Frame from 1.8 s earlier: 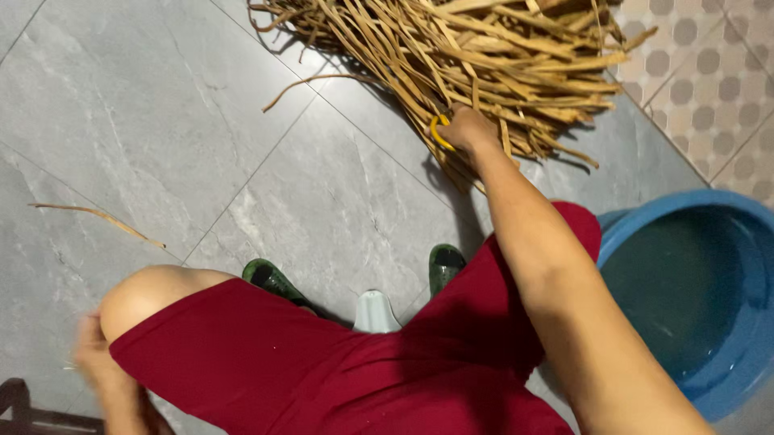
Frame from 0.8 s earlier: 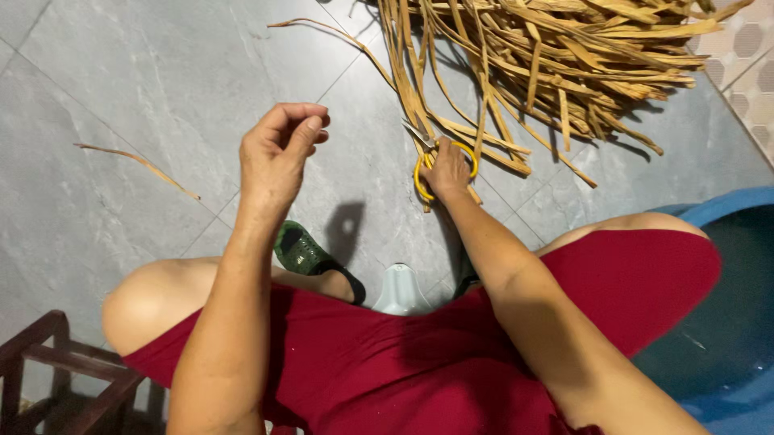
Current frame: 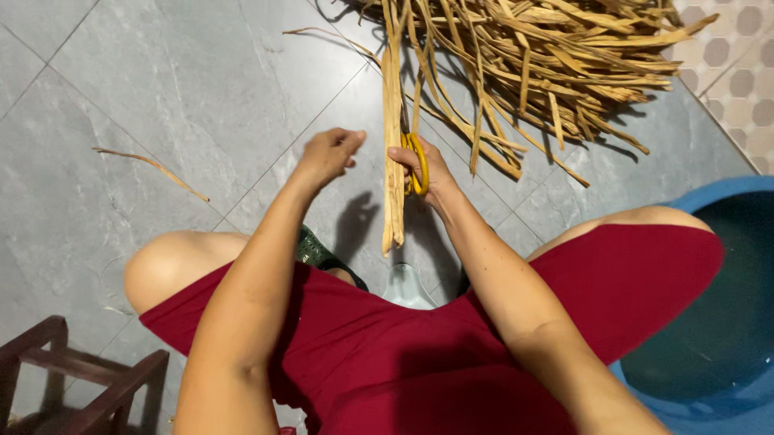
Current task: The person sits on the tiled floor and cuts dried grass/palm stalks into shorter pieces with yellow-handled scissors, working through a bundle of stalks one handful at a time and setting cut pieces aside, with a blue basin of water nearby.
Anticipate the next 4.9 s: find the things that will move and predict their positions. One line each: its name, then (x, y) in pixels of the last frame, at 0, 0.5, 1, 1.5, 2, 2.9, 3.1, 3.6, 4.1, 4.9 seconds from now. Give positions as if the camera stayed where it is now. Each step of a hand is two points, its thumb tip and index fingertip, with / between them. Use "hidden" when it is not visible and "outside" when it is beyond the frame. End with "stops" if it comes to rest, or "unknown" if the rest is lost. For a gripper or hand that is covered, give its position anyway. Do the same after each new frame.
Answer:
yellow-handled scissors: (412, 150) (399, 203) (396, 218) (417, 175) (386, 131) (354, 114) (358, 105) (342, 105) (366, 122) (349, 99)
handful of dried stalks: (393, 127) (370, 153) (316, 129) (257, 154) (223, 158) (250, 158) (256, 154) (267, 158) (213, 171) (235, 172)
left hand: (363, 133)/(359, 141) (374, 90)/(374, 95) (284, 26)/(304, 26) (199, 77)/(227, 69) (217, 107)/(243, 105) (251, 113)/(279, 116) (251, 111)/(286, 115) (278, 129)/(300, 133) (187, 121)/(230, 121) (239, 133)/(262, 139)
right hand: (389, 148)/(392, 145) (384, 219)/(390, 202) (386, 226)/(385, 213) (405, 191)/(407, 151) (385, 167)/(364, 111) (338, 143)/(334, 114) (341, 139)/(336, 85) (322, 131)/(319, 98) (342, 141)/(341, 116) (326, 122)/(328, 100)

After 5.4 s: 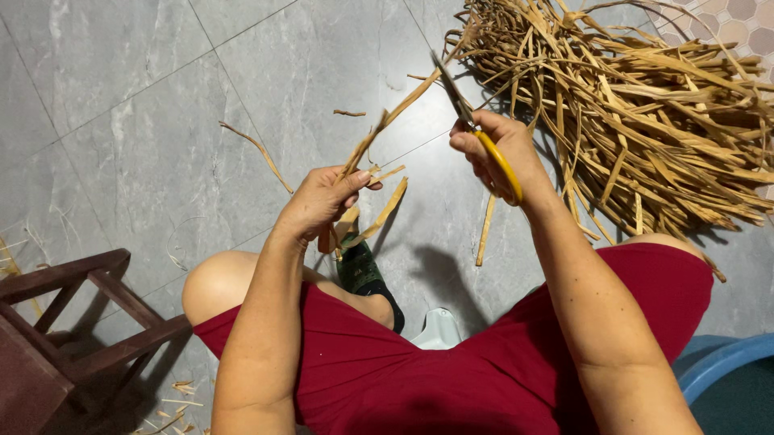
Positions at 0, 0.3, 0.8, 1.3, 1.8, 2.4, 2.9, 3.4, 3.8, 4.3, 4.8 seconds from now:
yellow-handled scissors: (479, 135) (438, 154) (414, 176) (522, 156) (457, 266) (560, 165) (515, 158) (499, 162) (480, 172) (452, 211) (445, 207)
handful of dried stalks: (337, 193) (327, 176) (381, 154) (534, 131) (394, 182) (384, 195) (416, 223) (417, 227) (416, 224) (406, 212) (405, 211)
left hand: (367, 173)/(376, 188) (339, 133)/(351, 142) (370, 122)/(387, 115) (412, 148)/(464, 164) (357, 107)/(378, 97) (392, 147)/(409, 148) (434, 193)/(441, 193) (447, 198)/(448, 199) (438, 190)/(441, 182) (415, 173)/(418, 167) (412, 174)/(415, 172)
right hand: (453, 137)/(457, 137) (414, 174)/(422, 150) (390, 189)/(395, 163) (469, 169)/(483, 147) (437, 274)/(432, 259) (530, 169)/(548, 157) (481, 168)/(496, 147) (469, 179)/(480, 151) (451, 184)/(466, 152) (424, 233)/(449, 177) (415, 227)/(435, 182)

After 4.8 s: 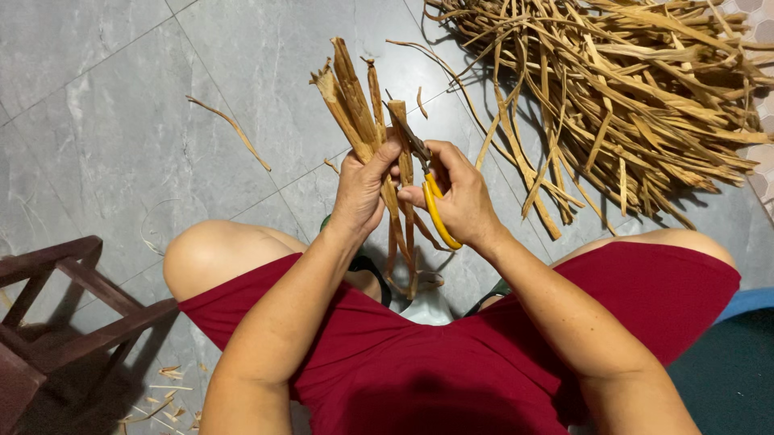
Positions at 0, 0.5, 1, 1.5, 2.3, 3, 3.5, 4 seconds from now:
yellow-handled scissors: (429, 176) (441, 159) (456, 139) (473, 162) (456, 141) (479, 130) stops
handful of dried stalks: (389, 181) (395, 187) (403, 191) (366, 188) (379, 198) (406, 200) (397, 198) (395, 197)
left hand: (395, 142)/(397, 140) (407, 150)/(410, 145) (402, 154)/(415, 134) (384, 145)/(400, 157) (404, 164)/(416, 170) (433, 191)/(437, 190) (401, 158)/(419, 169) (412, 164)/(417, 163)
right hand: (400, 197)/(418, 151) (417, 169)/(423, 157) (424, 157)/(438, 135) (449, 186)/(456, 144) (429, 163)/(441, 132) (445, 141)/(465, 111) (456, 143)/(462, 111) (451, 148)/(464, 109)

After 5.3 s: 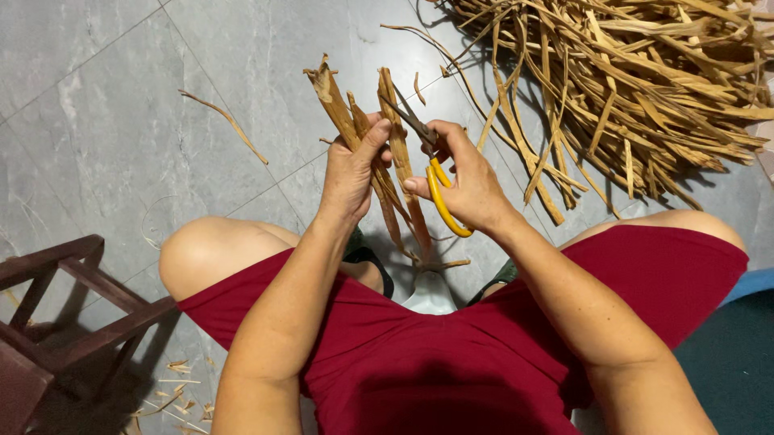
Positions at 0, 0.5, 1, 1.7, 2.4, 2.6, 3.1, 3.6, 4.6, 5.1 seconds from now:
yellow-handled scissors: (433, 158) (430, 158) (436, 135) (442, 124) (475, 113) (476, 111) (464, 130) (459, 154) (449, 128) (422, 164)
handful of dried stalks: (386, 175) (389, 175) (389, 178) (408, 191) (412, 196) (391, 203) (379, 189) (363, 188) (387, 200) (381, 189)
left hand: (384, 127)/(387, 118) (391, 128)/(393, 126) (388, 130)/(396, 129) (420, 162)/(419, 135) (405, 154)/(431, 156) (390, 129)/(387, 125) (396, 141)/(396, 131) (385, 143)/(387, 135) (413, 155)/(408, 147) (377, 123)/(380, 118)
right hand: (406, 187)/(429, 128) (401, 175)/(419, 140) (409, 153)/(419, 125) (412, 154)/(428, 107) (450, 135)/(446, 96) (444, 132)/(449, 92) (435, 158)/(443, 109) (440, 187)/(441, 142) (421, 152)/(432, 108) (398, 189)/(414, 132)

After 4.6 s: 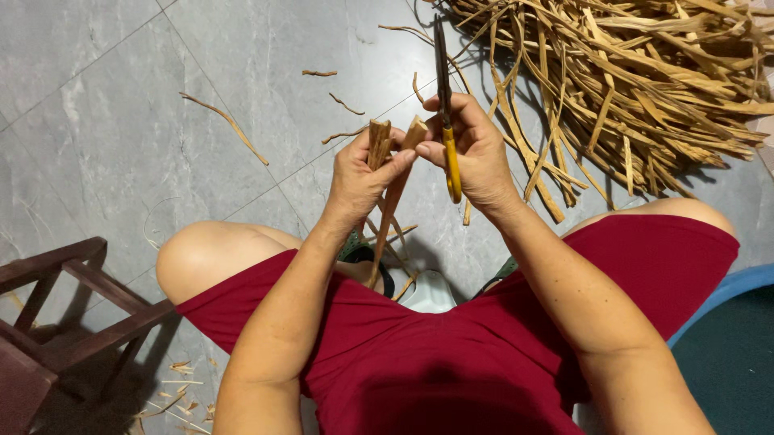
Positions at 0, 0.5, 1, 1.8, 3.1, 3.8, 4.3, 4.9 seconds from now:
yellow-handled scissors: (447, 126) (422, 161) (417, 163) (426, 144) (730, 154) (537, 187) (525, 187) (470, 189)
handful of dried stalks: (385, 196) (376, 185) (382, 186) (383, 189) (265, 178) (258, 176) stops
handful of dried stalks: hidden hidden hidden hidden (514, 130) (514, 130) (506, 133) (483, 133)
left hand: (412, 153)/(407, 145) (376, 121)/(379, 116) (379, 124)/(384, 122) (370, 113)/(378, 106) (341, 190)/(344, 185) (448, 234)/(468, 214) (469, 220)/(455, 214) (456, 190)/(450, 191)
right hand: (420, 150)/(431, 106) (397, 187)/(413, 130) (387, 183)/(410, 134) (405, 157)/(413, 150) (747, 156)/(709, 134) (532, 184)/(554, 163) (514, 188)/(529, 172) (455, 196)/(457, 185)

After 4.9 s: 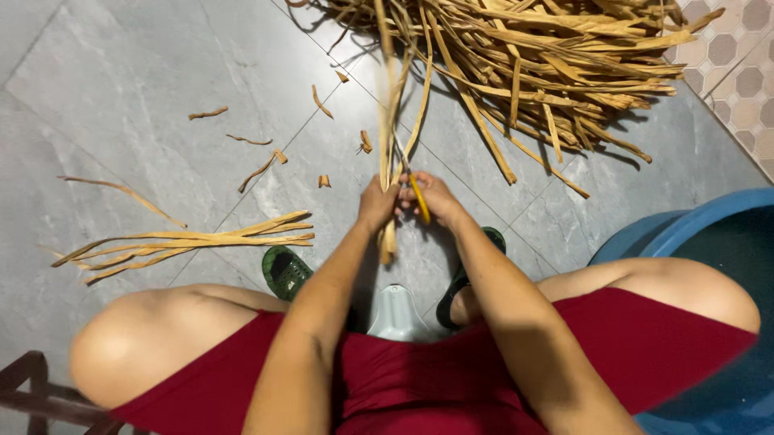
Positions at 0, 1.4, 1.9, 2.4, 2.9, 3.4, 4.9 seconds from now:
yellow-handled scissors: (411, 178) (446, 128) (429, 131) (498, 88) (518, 68) (491, 82) (486, 90)
handful of dried stalks: (393, 133) (264, 102) (269, 112) (330, 172) (349, 229) (370, 222) (361, 229)
left hand: (400, 180)/(395, 181) (335, 78)/(316, 43) (319, 73)/(312, 45) (394, 135)/(394, 164) (409, 156)/(412, 106) (400, 148)/(418, 143) (373, 139)/(391, 147)
right hand: (398, 189)/(398, 176) (414, 139)/(424, 120) (380, 160)/(414, 114) (439, 109)/(456, 66) (479, 94)/(487, 50) (442, 107)/(474, 62) (442, 118)/(460, 74)

